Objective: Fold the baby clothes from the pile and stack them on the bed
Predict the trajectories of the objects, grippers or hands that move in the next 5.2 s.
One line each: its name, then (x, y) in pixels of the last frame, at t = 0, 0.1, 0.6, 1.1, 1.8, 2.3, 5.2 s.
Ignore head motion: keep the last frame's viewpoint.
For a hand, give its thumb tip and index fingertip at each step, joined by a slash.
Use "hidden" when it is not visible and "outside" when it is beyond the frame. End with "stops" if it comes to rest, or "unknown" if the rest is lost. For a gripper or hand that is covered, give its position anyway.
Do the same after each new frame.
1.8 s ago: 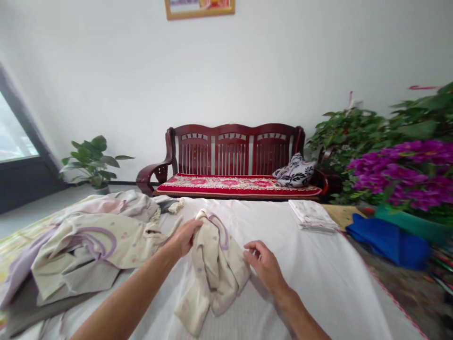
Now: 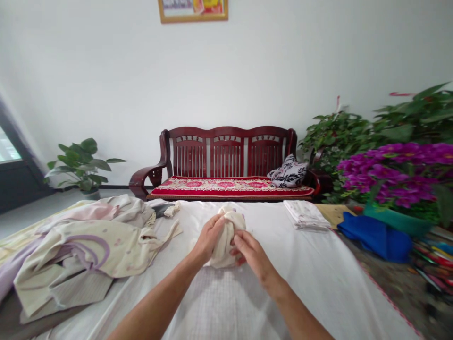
cream baby shirt with purple collar: (225, 240) (226, 244) (239, 229) (237, 248) (232, 267) (232, 266) (224, 262)
left hand: (226, 218)/(230, 217) (230, 220)/(235, 218) (201, 205)/(197, 195) (192, 201)/(192, 199) (217, 237)/(218, 229) (220, 239)/(220, 232) (56, 195)/(49, 186)
right hand: (236, 233)/(232, 235) (233, 231)/(231, 228) (272, 206)/(268, 200) (270, 197)/(263, 196) (269, 249)/(261, 242) (276, 221)/(272, 222) (236, 250)/(232, 240)

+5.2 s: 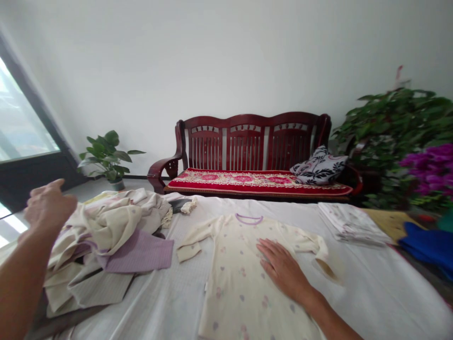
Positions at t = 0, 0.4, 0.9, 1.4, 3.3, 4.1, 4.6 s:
cream baby shirt with purple collar: (248, 272) (248, 272) (247, 272) (248, 272) (250, 267) (254, 266) (256, 273)
left hand: (72, 191)/(66, 180) (177, 229)/(183, 224) (197, 223)/(194, 225) (183, 215)/(189, 211) (306, 264)/(305, 247) (293, 238)/(295, 234) (295, 246)/(292, 230)
right hand: (262, 261)/(256, 247) (262, 261)/(256, 247) (262, 261)/(256, 247) (263, 261)/(255, 247) (377, 247)/(368, 238) (366, 251)/(355, 233) (342, 258)/(348, 247)

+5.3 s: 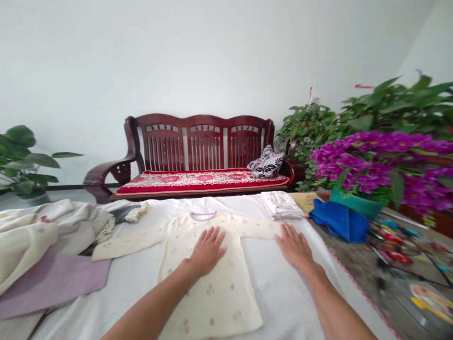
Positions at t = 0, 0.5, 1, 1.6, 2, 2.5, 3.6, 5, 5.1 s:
cream baby shirt with purple collar: (205, 269) (205, 269) (205, 269) (205, 269) (203, 265) (204, 264) (204, 260) stops
left hand: (224, 248)/(225, 233) (211, 304)/(213, 269) outside/(192, 308) outside (157, 339)/outside outside (175, 311)/(179, 313) (141, 239)/(136, 231) (125, 238)/(123, 236)
right hand: (277, 236)/(281, 225) (225, 255)/(228, 236) (235, 275)/(232, 254) (219, 339)/(218, 330) (218, 327)/(223, 336) (220, 329)/outside (223, 311)/(213, 297) (183, 244)/(183, 230) (182, 243)/(183, 230)

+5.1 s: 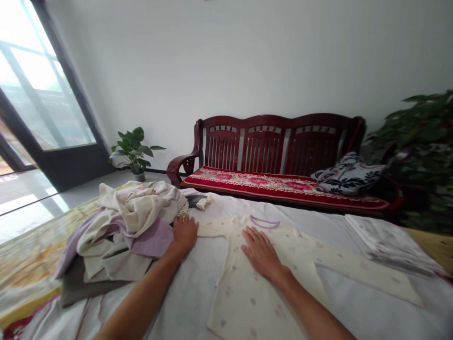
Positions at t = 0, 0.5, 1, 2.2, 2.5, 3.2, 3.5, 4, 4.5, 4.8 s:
left hand: (197, 223)/(194, 220) (205, 215)/(205, 214) (226, 220)/(216, 198) (187, 206)/(188, 206) (228, 218)/(232, 213) (246, 229)/(240, 217) (247, 229)/(240, 216) (246, 229)/(239, 216) (246, 229)/(240, 217) (277, 240)/(276, 239)
right hand: (244, 245)/(243, 232) (244, 240)/(240, 229) (229, 217)/(227, 216) (248, 243)/(247, 231) (254, 242)/(252, 229) (255, 214)/(255, 219) (255, 215)/(252, 218) (250, 214)/(252, 215) (284, 215)/(282, 219) (284, 223)/(283, 224)

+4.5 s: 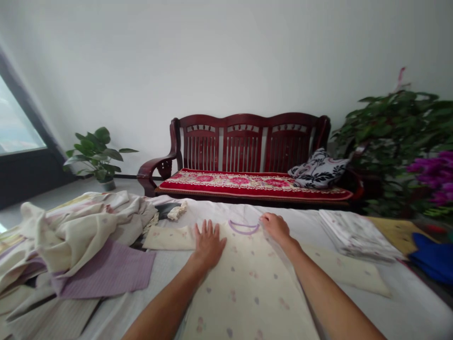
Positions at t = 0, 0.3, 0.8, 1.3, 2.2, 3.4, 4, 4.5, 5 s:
left hand: (224, 237)/(218, 224) (256, 247)/(256, 246) (266, 252)/(264, 239) (267, 253)/(265, 236) (234, 256)/(227, 236) (211, 259)/(211, 243) (218, 299)/(223, 274) stops
right hand: (263, 217)/(261, 221) (263, 226)/(263, 227) (263, 224)/(262, 227) (262, 226)/(260, 218) (255, 257)/(256, 238) outside/(236, 297) (370, 285)/(367, 270) unknown

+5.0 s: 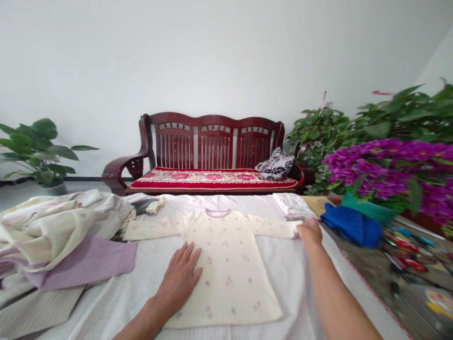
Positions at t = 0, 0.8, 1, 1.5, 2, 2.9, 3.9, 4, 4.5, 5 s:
left hand: (197, 267)/(200, 251) (197, 266)/(201, 251) (195, 267)/(201, 253) (226, 230)/(225, 232) (235, 216)/(229, 216) (210, 213)/(209, 213) (201, 220)/(202, 216) (201, 219)/(202, 215) (200, 218)/(200, 212) (198, 216)/(198, 211)
right hand: (300, 227)/(303, 219) (279, 217)/(288, 207) (244, 210)/(248, 202) (248, 212)/(244, 211) (239, 212)/(239, 212) (248, 234)/(245, 212) (252, 215)/(244, 209) (249, 213)/(240, 207) (242, 216)/(234, 214) (237, 219)/(229, 218)

